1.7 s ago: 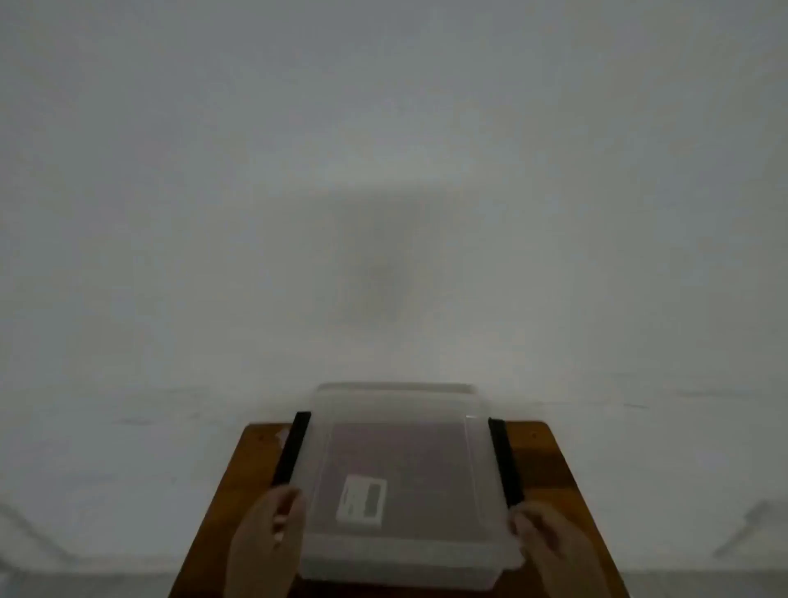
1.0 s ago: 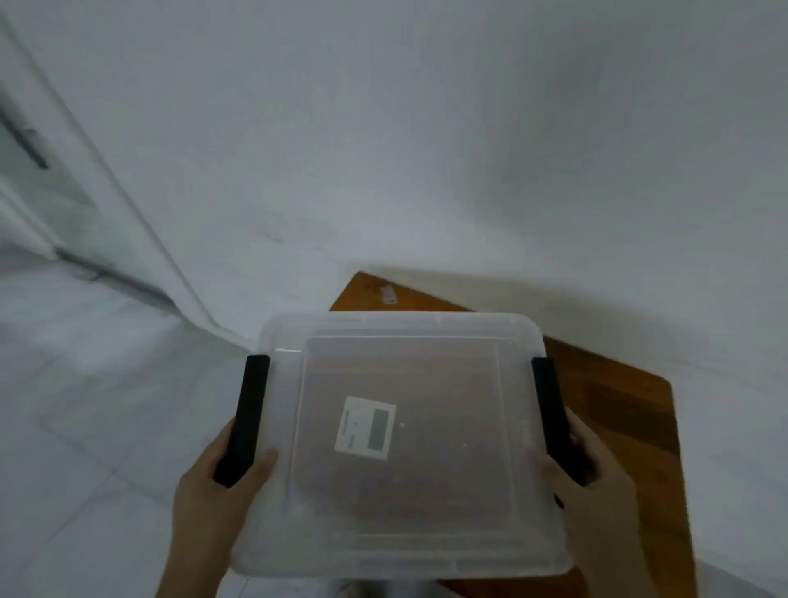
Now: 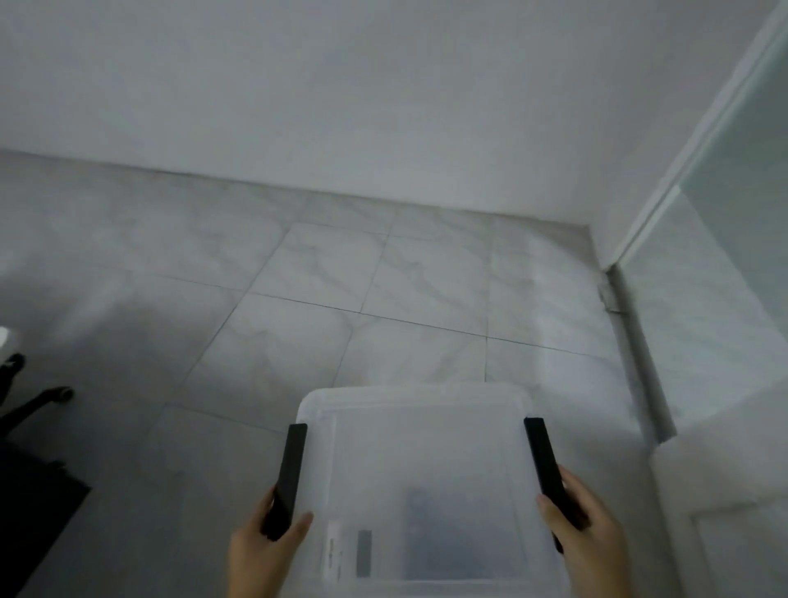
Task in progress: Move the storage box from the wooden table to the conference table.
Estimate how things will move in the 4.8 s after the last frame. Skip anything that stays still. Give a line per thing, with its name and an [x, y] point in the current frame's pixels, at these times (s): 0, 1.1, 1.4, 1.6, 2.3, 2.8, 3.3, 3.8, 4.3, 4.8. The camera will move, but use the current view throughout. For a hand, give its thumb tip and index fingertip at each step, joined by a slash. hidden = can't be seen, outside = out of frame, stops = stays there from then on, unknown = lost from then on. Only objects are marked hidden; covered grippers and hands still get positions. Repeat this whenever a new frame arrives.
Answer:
clear plastic storage box with black latches: [419, 506] [187, 160] [116, 146] [68, 144] outside outside outside outside outside outside
clear plastic box lid: [419, 491] [173, 137] [98, 121] [46, 118] outside outside outside outside outside outside
white remote control with display: [351, 552] [168, 174] [99, 155] [47, 151] outside outside outside outside outside outside
left hand: [316, 515]/[285, 480] [144, 170]/[122, 173] [74, 151]/[48, 156] [18, 146]/outside outside outside outside outside outside outside
right hand: [532, 501]/[543, 465] [216, 125]/[216, 120] [141, 111]/[138, 108] [89, 109]/[89, 107] outside outside outside outside outside outside

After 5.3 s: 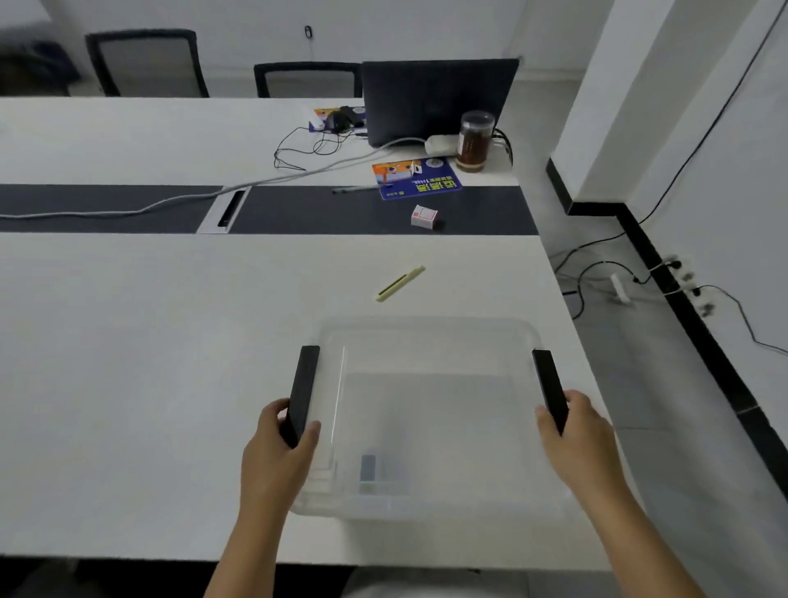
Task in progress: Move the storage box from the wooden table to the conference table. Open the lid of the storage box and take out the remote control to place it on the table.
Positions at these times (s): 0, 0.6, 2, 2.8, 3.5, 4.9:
clear plastic storage box with black latches: [431, 429] [437, 413] [443, 418] stops
clear plastic box lid: [431, 412] [436, 397] [443, 413] [220, 331] [202, 365] [202, 365]
white remote control with display: [358, 470] [372, 474] [372, 474] [372, 474] [372, 474] [440, 336]
left hand: [312, 421]/[291, 399] [318, 399]/[313, 422] [326, 438]/[339, 447] [115, 418]/[134, 428] [211, 368]/[204, 352] [403, 339]/[402, 294]
right hand: [541, 408]/[556, 401] [535, 357]/[547, 374] [552, 397]/[583, 430] [294, 278]/[290, 260] [303, 295]/[313, 283] [466, 317]/[424, 344]

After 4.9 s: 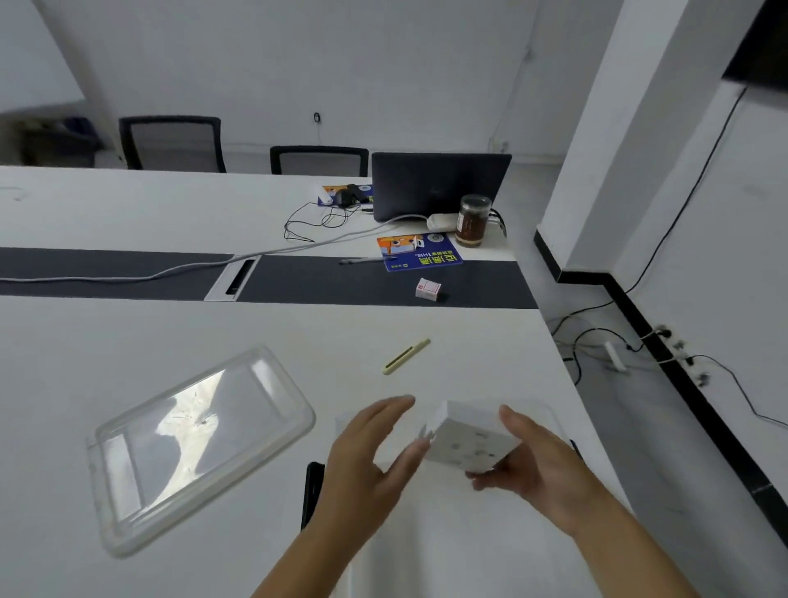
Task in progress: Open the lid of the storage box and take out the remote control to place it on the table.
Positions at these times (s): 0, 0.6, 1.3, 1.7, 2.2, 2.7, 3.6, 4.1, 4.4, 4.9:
white remote control with display: [470, 436] [450, 424] [449, 440] [434, 426] [461, 347] [455, 339] [464, 338] [459, 342] stops
left hand: [436, 442]/[428, 388] [429, 425]/[419, 392] [448, 474]/[453, 481] [410, 429]/[411, 429] [395, 387]/[385, 387] [405, 363]/[381, 355] [415, 367]/[406, 380] [415, 367]/[407, 380] stops
right hand: [502, 423]/[451, 441] [486, 405]/[437, 427] [465, 409]/[452, 426] [449, 461]/[444, 393] [460, 358]/[466, 327] [454, 345]/[452, 316] [462, 340]/[459, 313] [462, 345]/[456, 317] [458, 347]/[453, 317] [462, 344]/[461, 314]

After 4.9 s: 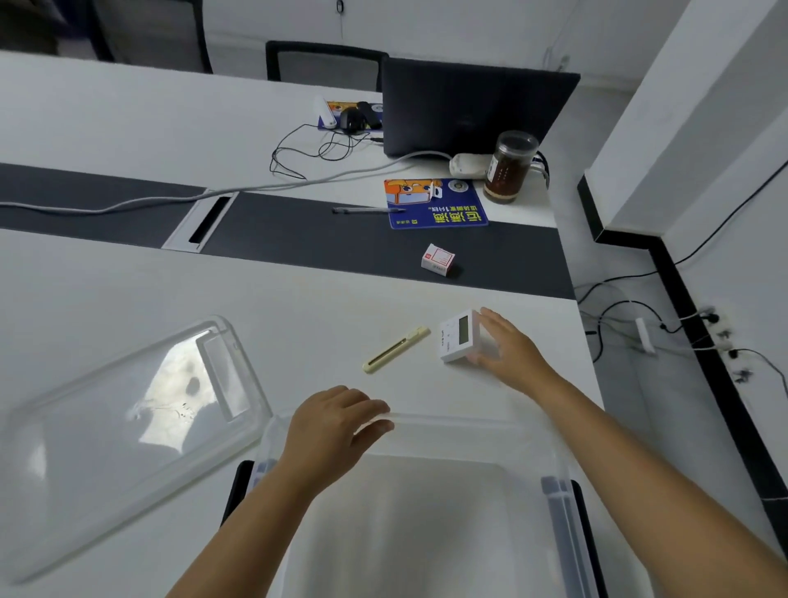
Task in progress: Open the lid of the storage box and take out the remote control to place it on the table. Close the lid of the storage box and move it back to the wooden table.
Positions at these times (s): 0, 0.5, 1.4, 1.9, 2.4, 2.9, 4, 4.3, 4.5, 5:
clear plastic storage box with black latches: [416, 518] [416, 518] [416, 518] [416, 518] [416, 518] [415, 563] [411, 533] [415, 531] [412, 533] outside
clear plastic box lid: [133, 438] [133, 438] [161, 413] [408, 484] [418, 540] [413, 550] [414, 523] [418, 519] [416, 519] outside
left hand: [397, 406]/[390, 414] [114, 496]/[69, 483] [4, 530]/outside [206, 557]/[196, 578] outside outside [276, 551]/[232, 552] [279, 543]/[244, 515] [282, 531]/[256, 502] outside
right hand: [469, 353]/[474, 309] [264, 465]/[287, 440] [222, 435]/[266, 391] [578, 572]/[603, 535] outside/[605, 587] outside/[606, 579] outside [546, 596]/outside outside/[586, 581] outside/[564, 594]

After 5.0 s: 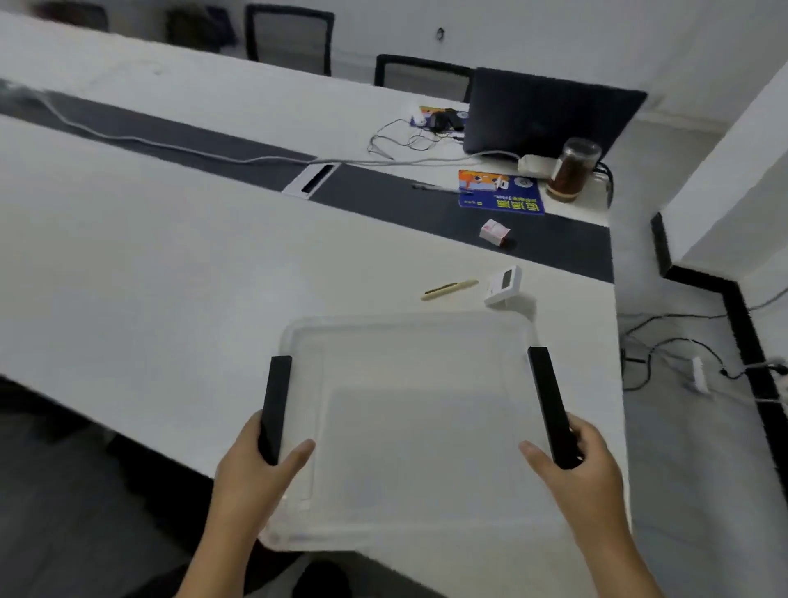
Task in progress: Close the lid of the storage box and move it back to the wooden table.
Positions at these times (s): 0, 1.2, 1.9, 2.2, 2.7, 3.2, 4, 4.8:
clear plastic storage box with black latches: [412, 438] outside outside outside outside outside outside outside
clear plastic box lid: [412, 424] outside outside outside outside outside outside outside
right hand: [520, 440]/[544, 412] outside outside outside outside outside outside outside

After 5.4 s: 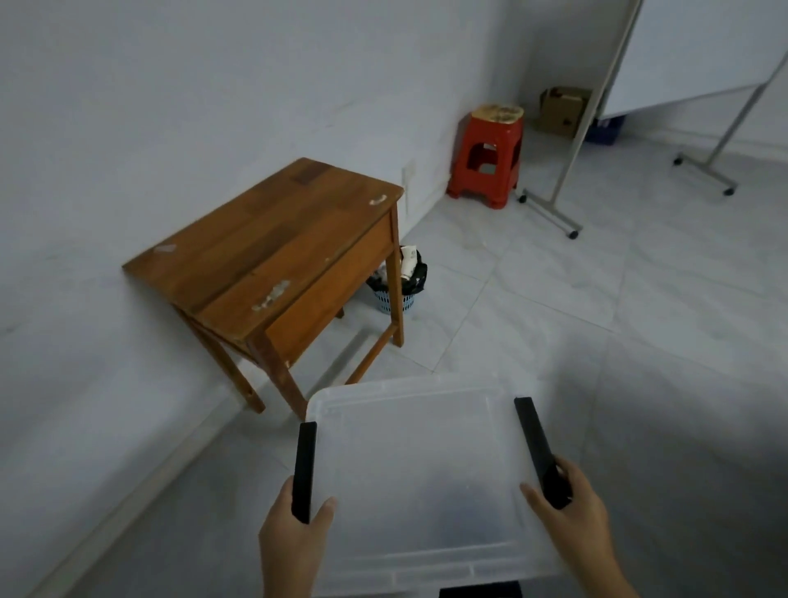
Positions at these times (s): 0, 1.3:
clear plastic storage box with black latches: [425, 491] [250, 164]
clear plastic box lid: [425, 477] [243, 157]
left hand: [334, 500]/[308, 477] [211, 185]/[186, 189]
right hand: [520, 492]/[539, 460] [285, 140]/[283, 128]

